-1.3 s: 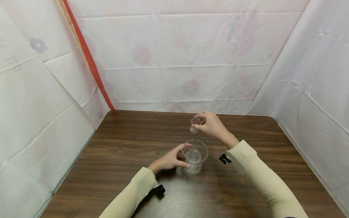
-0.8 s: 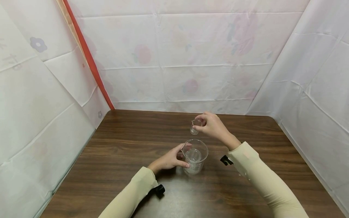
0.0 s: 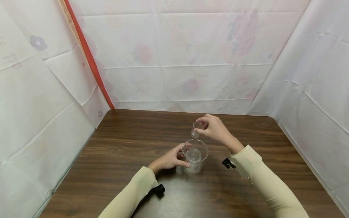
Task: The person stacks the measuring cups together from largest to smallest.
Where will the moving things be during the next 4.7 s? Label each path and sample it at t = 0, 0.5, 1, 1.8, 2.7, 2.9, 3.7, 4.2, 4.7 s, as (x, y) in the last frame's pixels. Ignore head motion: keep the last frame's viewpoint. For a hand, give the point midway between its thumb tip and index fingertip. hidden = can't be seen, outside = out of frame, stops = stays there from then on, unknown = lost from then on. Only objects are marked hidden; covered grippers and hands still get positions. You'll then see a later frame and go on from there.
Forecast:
small clear measuring cup: (196, 130) (197, 132) (197, 134) (197, 139) (195, 146) (194, 147) (193, 153) (192, 155) (192, 157)
right hand: (191, 128) (191, 130) (192, 132) (191, 138) (187, 146) (187, 147) (185, 153) (186, 154) (184, 156)

